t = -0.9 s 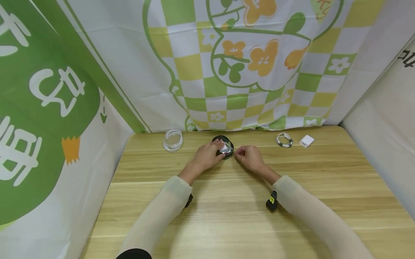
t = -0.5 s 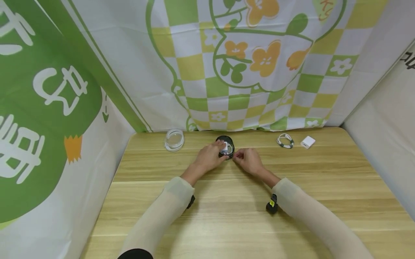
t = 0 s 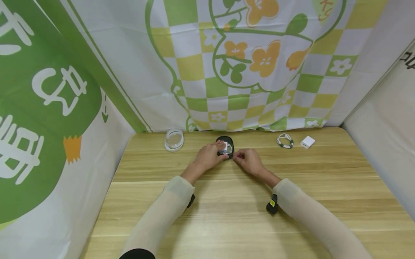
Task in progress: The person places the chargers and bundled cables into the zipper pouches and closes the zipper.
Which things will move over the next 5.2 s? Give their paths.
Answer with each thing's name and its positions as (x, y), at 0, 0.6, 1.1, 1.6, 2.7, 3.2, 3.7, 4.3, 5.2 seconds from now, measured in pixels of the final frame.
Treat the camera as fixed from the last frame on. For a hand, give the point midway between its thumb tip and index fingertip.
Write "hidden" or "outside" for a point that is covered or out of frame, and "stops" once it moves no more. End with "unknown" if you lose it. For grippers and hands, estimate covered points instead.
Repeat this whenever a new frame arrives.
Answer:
left hand: (221, 150) (221, 149) (221, 149) (221, 149) (223, 146) (214, 142) (201, 137) (185, 133) (177, 134)
right hand: (227, 157) (229, 155) (231, 152) (230, 151) (233, 150) (243, 148) (255, 144) (269, 140) (274, 139)

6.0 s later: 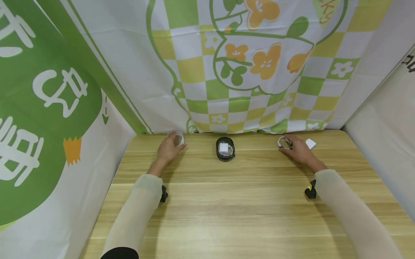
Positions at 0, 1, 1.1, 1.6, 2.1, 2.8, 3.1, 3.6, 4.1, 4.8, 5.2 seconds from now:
white zipper pouch with clear lid: (178, 140) (177, 141) (177, 141) (177, 142) (176, 142) (175, 142) (175, 142) (176, 143) (178, 144) (183, 146) (183, 146)
coiled white cable with dark ties: (285, 143) (285, 143) (285, 143) (285, 144) (285, 144) (285, 144) (285, 143) (282, 141) (278, 139) (269, 136) (261, 135)
left hand: (176, 137) (174, 136) (174, 136) (172, 133) (171, 135) (168, 135) (167, 135) (168, 136) (170, 137) (175, 140) (175, 140)
right hand: (275, 141) (274, 142) (274, 142) (275, 142) (275, 142) (275, 142) (275, 142) (273, 141) (269, 139) (259, 136) (252, 136)

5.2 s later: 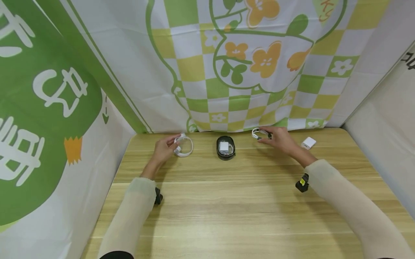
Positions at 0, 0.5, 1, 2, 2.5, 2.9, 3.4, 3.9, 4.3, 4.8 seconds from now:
coiled white cable with dark ties: (261, 134) (251, 136) (242, 137) (227, 140) (220, 141) (214, 142) (207, 143) (201, 143) (195, 144) (191, 145)
right hand: (252, 134) (242, 136) (233, 137) (219, 141) (211, 142) (205, 143) (199, 143) (193, 143) (188, 145) (184, 147)

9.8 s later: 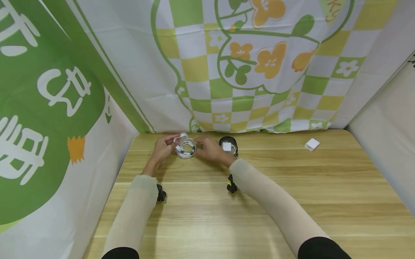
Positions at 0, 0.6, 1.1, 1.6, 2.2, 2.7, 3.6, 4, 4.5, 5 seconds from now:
right hand: (188, 147) (190, 147) (192, 147) (196, 148) (203, 148) (213, 149) (226, 151) (230, 151) (238, 149) (246, 148)

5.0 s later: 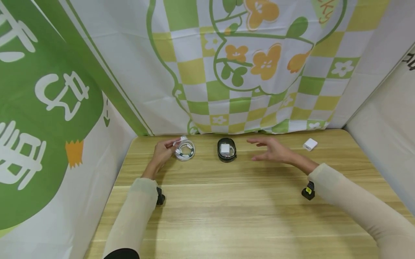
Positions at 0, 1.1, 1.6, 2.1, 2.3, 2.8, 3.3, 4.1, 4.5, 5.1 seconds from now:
right hand: (244, 149) (261, 146) (269, 145) (278, 144) (281, 144) (288, 144) (293, 144) (296, 145) stops

